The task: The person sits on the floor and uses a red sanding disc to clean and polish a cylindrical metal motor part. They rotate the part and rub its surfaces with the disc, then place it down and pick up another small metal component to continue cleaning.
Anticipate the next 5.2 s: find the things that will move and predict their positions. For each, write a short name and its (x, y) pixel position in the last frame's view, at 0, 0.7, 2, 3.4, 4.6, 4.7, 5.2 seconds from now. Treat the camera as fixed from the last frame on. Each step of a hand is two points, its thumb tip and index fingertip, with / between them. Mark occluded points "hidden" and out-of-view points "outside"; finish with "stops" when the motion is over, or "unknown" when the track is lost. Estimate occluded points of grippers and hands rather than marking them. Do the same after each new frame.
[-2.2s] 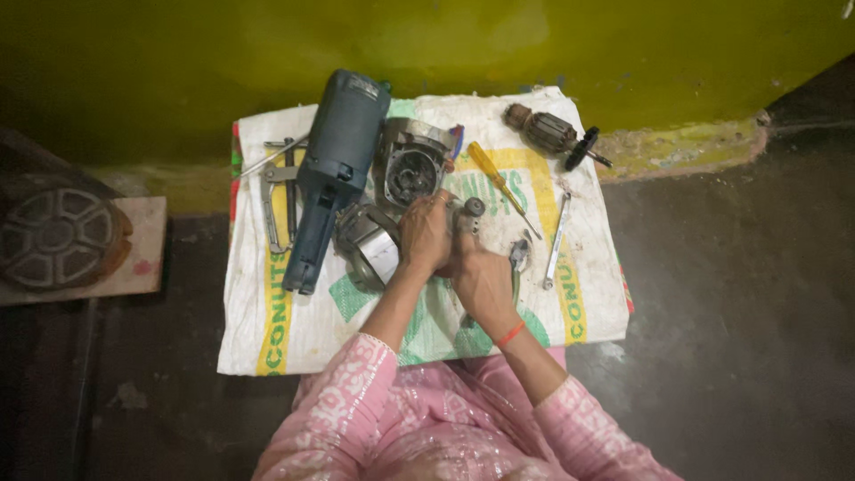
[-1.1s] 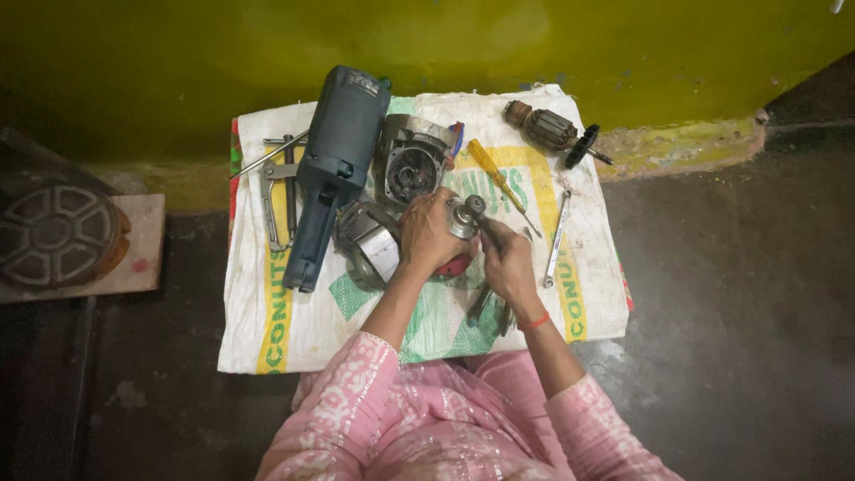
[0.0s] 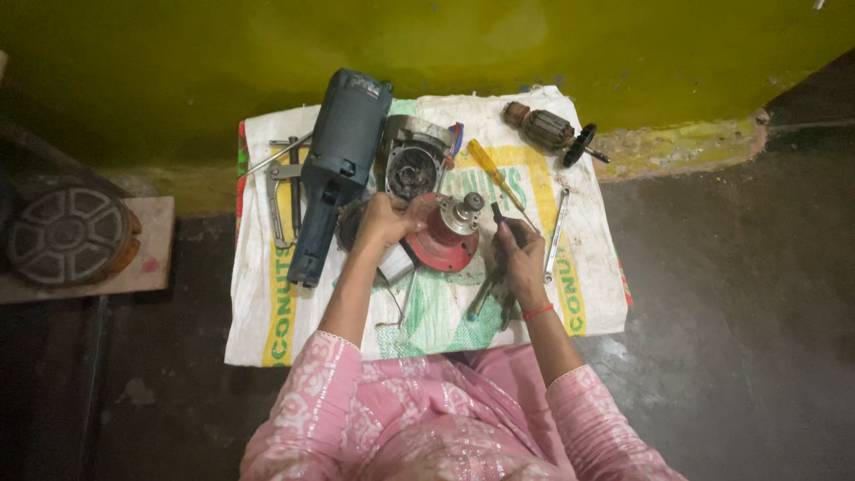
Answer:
red metal housing with spindle: (446, 232) (466, 227) (482, 218) (480, 210) (477, 211) (477, 211) (468, 209)
dark green abrasive block: (501, 220) (521, 226) (500, 224) (498, 218) (494, 217) (491, 209) (507, 227)
left hand: (426, 225)/(412, 214) (474, 195)/(463, 194) (490, 187)/(475, 168) (491, 173)/(476, 168) (487, 172)/(472, 167) (486, 173)/(472, 170) (467, 177)/(444, 166)
right hand: (501, 227)/(496, 226) (519, 229)/(525, 225) (498, 233)/(493, 214) (494, 235)/(496, 196) (490, 223)/(486, 202) (488, 221)/(482, 203) (520, 233)/(509, 225)

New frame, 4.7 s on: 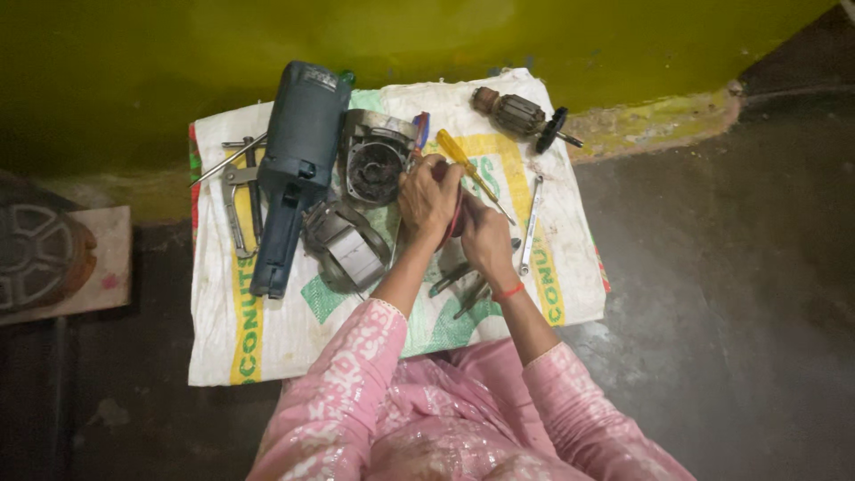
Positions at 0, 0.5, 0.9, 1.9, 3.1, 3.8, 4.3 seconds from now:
dark green abrasive block: (468, 204) (485, 223) (476, 242) (463, 246) (473, 214) (471, 205) (473, 194)
left hand: (460, 167)/(445, 164) (440, 174)/(415, 163) (480, 220)/(471, 219) (453, 208)/(443, 223) (476, 167)/(465, 158) stops
right hand: (465, 218)/(457, 199) (498, 229)/(487, 221) (470, 245)/(470, 232) (531, 233)/(499, 210) (470, 239)/(475, 195) (467, 225)/(468, 196) (461, 218)/(464, 184)

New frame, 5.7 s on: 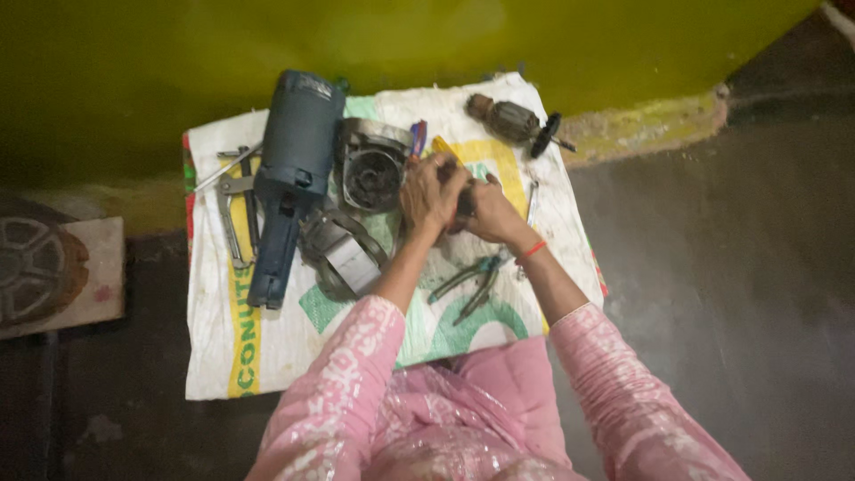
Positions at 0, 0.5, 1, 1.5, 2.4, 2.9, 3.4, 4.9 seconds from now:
right hand: (451, 223)/(453, 192) (442, 224)/(452, 179) (445, 213)/(455, 176) (443, 212)/(459, 171) (453, 220)/(449, 180) (447, 217)/(455, 167) (444, 223)/(462, 171) (453, 226)/(452, 174)

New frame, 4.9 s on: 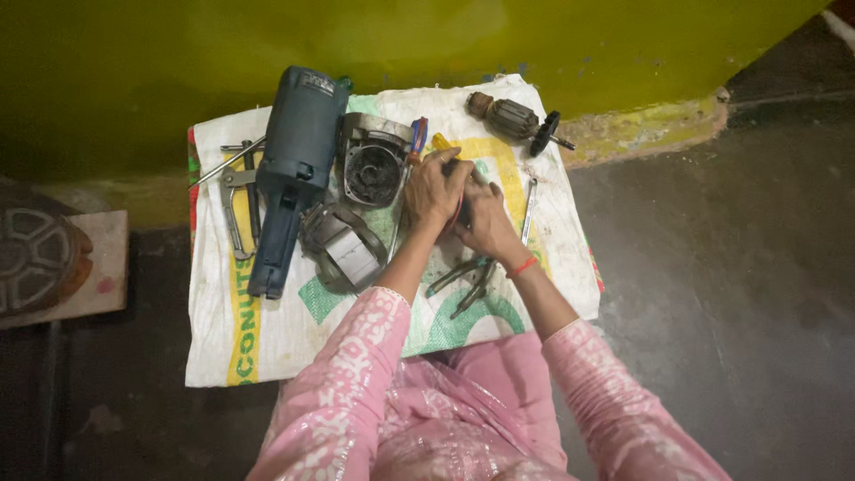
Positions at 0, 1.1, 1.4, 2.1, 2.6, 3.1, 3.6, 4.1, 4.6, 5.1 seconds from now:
red metal housing with spindle: (454, 207) (457, 207) (457, 207) (459, 211) (458, 212) (453, 209) (448, 216) (445, 220) (449, 230) (440, 234)
dark green abrasive block: (466, 210) (468, 248) stops
hollow metal motor stator: hidden hidden hidden hidden hidden (636, 274) (501, 225) (503, 221) (502, 224) (523, 226)
left hand: (469, 162)/(458, 151) (472, 163)/(461, 154) (473, 164)/(462, 154) (471, 169)/(459, 159) (471, 171)/(460, 159) (468, 168)/(457, 156) (471, 191)/(449, 157) (470, 214)/(433, 163) (469, 257)/(430, 175) (454, 271)/(429, 180)
right hand: (453, 228)/(453, 178) (661, 302)/(675, 287) (597, 371)/(602, 363) (572, 388)/(582, 386) (553, 386)/(564, 389) (589, 277)/(638, 256) (489, 238)/(525, 203) (484, 238)/(523, 200) (484, 240)/(523, 205) (515, 224)/(540, 207)

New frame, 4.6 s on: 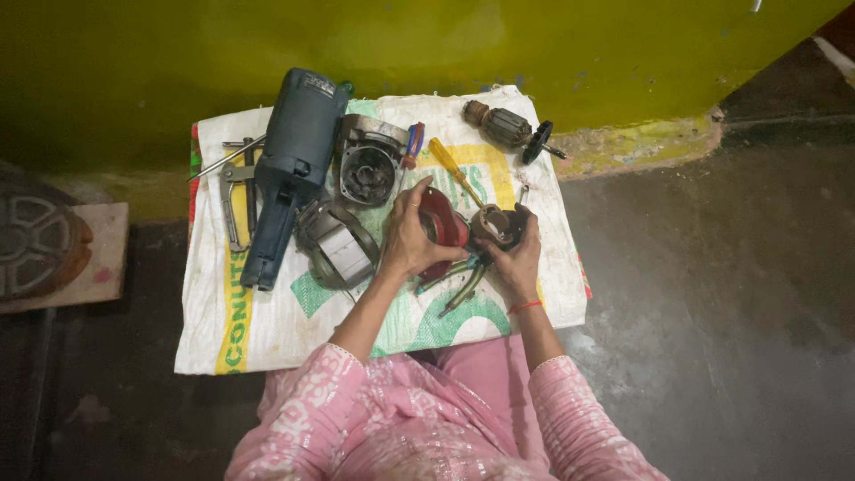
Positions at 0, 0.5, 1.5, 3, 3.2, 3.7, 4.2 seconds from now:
red metal housing with spindle: (444, 230) (435, 233) (430, 223) (442, 208) stops
dark green abrasive block: (465, 263) (465, 263) (459, 251) (459, 207) (459, 203) (461, 202) hidden
hollow metal motor stator: (496, 226) (517, 229) (487, 177) stops
left hand: (463, 257)/(427, 175) (447, 269)/(426, 181) (450, 257)/(418, 176) (454, 161)/(446, 161) (457, 159)/(447, 159) (460, 160)/(449, 156) (455, 154)/(444, 159)
right hand: (478, 241)/(517, 208) (509, 227)/(534, 211) (461, 263)/(457, 247) (448, 228)/(458, 195) (452, 228)/(459, 185) (443, 223)/(448, 177) (440, 224)/(448, 184)

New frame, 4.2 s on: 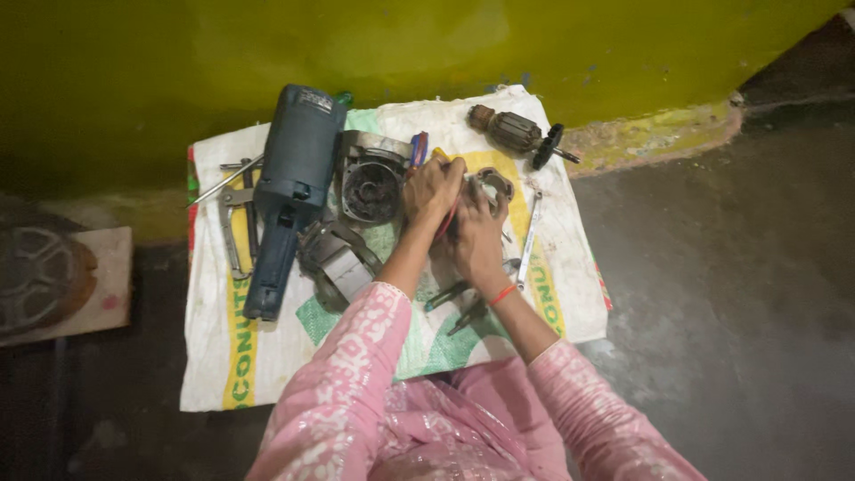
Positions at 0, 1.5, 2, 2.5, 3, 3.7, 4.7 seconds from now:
left hand: (455, 161)/(444, 166) (458, 164)/(443, 163) (457, 162)/(445, 161) (462, 161)/(446, 167) (457, 165)/(446, 162) (458, 183)/(449, 170) (460, 160)/(444, 174)
right hand: (442, 235)/(449, 194) (445, 226)/(452, 186) (454, 237)/(452, 187) (453, 231)/(463, 189) (459, 226)/(451, 194) (458, 237)/(451, 202) (442, 248)/(463, 202)

